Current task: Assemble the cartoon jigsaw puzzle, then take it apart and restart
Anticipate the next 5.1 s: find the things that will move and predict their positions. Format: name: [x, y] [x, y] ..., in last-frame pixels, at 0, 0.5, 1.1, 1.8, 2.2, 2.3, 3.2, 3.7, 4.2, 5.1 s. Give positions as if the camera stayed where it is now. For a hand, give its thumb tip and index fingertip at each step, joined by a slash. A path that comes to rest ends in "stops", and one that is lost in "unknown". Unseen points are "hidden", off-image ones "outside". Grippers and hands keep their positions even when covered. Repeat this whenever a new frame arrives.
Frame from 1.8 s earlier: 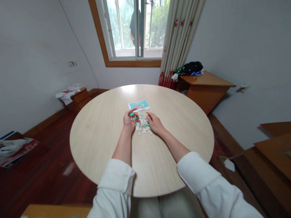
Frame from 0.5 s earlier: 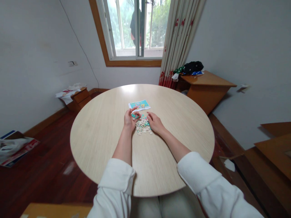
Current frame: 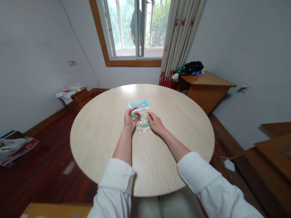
pile of jigsaw pieces: [142, 124] [143, 125] [143, 125] [140, 122] [139, 122] [138, 122] [140, 121] [140, 121] [139, 121] [135, 124]
left hand: [131, 108]/[137, 107] [131, 107]/[136, 107] [130, 107]/[136, 107] [130, 112]/[133, 112] [134, 116]/[135, 113] [134, 117]/[136, 112] [132, 120]/[136, 117] [139, 118]/[139, 115] [138, 116]/[139, 117] [126, 110]/[126, 110]
right hand: [147, 116]/[145, 112] [148, 116]/[145, 112] [148, 116]/[145, 112] [138, 124]/[139, 120] [141, 116]/[139, 117] [142, 114]/[140, 116] [144, 115]/[145, 119] [142, 117]/[141, 119] [139, 118]/[140, 121] [138, 124]/[134, 124]

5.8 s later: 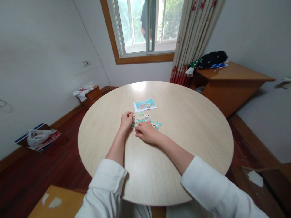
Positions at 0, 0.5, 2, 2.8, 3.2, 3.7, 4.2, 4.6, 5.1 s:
left hand: [132, 114]/[134, 114] [140, 122]/[140, 114] [129, 110]/[130, 110] [130, 114]/[131, 112] [140, 131]/[141, 116] [139, 120]/[144, 117] [139, 117]/[139, 110] [132, 116]/[134, 114] [139, 117]/[139, 116]
right hand: [136, 135]/[137, 135] [143, 127]/[144, 115] [145, 115]/[144, 114] [147, 117]/[145, 117] [151, 112]/[148, 110] [146, 123]/[149, 111] [150, 117]/[148, 113] [146, 118]/[144, 116] [144, 122]/[143, 122]

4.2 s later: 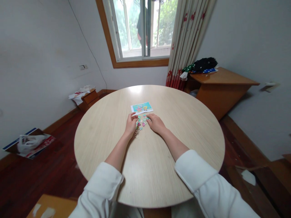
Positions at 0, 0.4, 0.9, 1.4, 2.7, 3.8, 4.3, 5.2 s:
pile of jigsaw pieces: [142, 122] [141, 123] [143, 122] [143, 123] [150, 122] [153, 121] stops
teal jigsaw piece: hidden hidden hidden hidden hidden [137, 119] [131, 119] [120, 122]
left hand: [136, 120]/[136, 113] [129, 119]/[131, 117] [136, 120]/[137, 119] [143, 121]/[142, 120] [127, 121]/[126, 121] [136, 119]/[135, 120] [133, 118]/[132, 119] [119, 121]/[119, 123]
right hand: [147, 120]/[145, 116] [143, 121]/[141, 119] [141, 125]/[140, 125] [145, 118]/[140, 115] [138, 129]/[137, 131] [141, 121]/[137, 119] [140, 125]/[138, 124] [142, 128]/[141, 127]

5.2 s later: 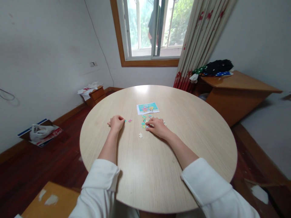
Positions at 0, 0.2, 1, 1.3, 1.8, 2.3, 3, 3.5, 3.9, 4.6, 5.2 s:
pile of jigsaw pieces: [155, 121] [155, 121] [155, 121] [155, 121] [155, 121] [155, 121] [155, 121] [155, 121] [155, 121] [153, 122] [164, 121]
teal patterned jigsaw piece: hidden hidden [144, 124] [144, 125] [132, 126] stops
yellow and teal jigsaw piece: hidden hidden hidden hidden [144, 126] [145, 127] [142, 124] [133, 123] stops
left hand: [124, 119]/[124, 121] [124, 119]/[123, 120] [146, 124]/[144, 125] [144, 124]/[142, 124] [133, 126]/[131, 126] [132, 120]/[130, 121] [142, 127]/[140, 124] [131, 120]/[133, 120] [129, 115]/[131, 116] [137, 120]/[140, 121] [138, 124]/[144, 124]
right hand: [146, 129]/[146, 127] [147, 129]/[146, 128] [145, 124]/[144, 125] [146, 123]/[143, 123] [144, 128]/[144, 127] [145, 128]/[145, 127] [146, 127]/[144, 127] [140, 132]/[140, 135] [139, 133]/[140, 135] [152, 122]/[150, 119] [149, 123]/[146, 121]

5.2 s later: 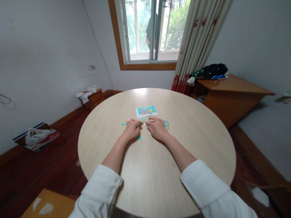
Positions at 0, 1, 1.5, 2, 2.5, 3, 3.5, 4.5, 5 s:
pink and blue jigsaw piece: hidden [146, 129] [145, 128] [139, 127] stops
left hand: [137, 127]/[143, 127] [137, 125]/[138, 126] [141, 127]/[144, 128] [135, 126]/[141, 128] [133, 123]/[138, 122] [125, 121]/[128, 118] [124, 121]/[126, 118] [134, 122]/[136, 121] [144, 130]/[143, 128]
right hand: [148, 126]/[145, 124] [145, 127]/[144, 129] [147, 125]/[146, 126] [149, 135]/[149, 133] [144, 131]/[145, 133] [145, 130]/[141, 129] [145, 131]/[143, 133] [155, 125]/[156, 127] [153, 128]/[153, 130]

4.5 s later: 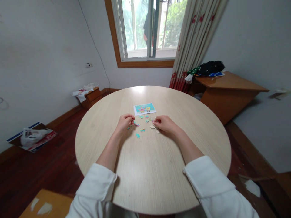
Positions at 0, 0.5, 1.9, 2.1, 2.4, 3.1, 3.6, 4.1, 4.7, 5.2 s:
green patterned jigsaw piece: [143, 130] [143, 129] [136, 128] [136, 129] [136, 129] [136, 129] [136, 129] [136, 129] hidden hidden
light green jigsaw piece: hidden hidden [147, 128] [147, 128] [147, 128] [142, 126] stops
left hand: [132, 120]/[134, 119] [142, 128]/[141, 125] [134, 125]/[135, 122] [133, 123]/[134, 121] [136, 125]/[140, 126] [136, 125]/[140, 129] [138, 125]/[141, 126] [132, 122]/[135, 123] [139, 122]/[141, 122] [140, 121]/[140, 122]
right hand: [153, 123]/[154, 125] [151, 126]/[151, 128] [152, 128]/[154, 127] [151, 131]/[155, 128] [150, 128]/[153, 128] [149, 126]/[148, 128] [148, 125]/[146, 125] [150, 124]/[147, 125] [148, 123]/[145, 121] [153, 124]/[150, 124]

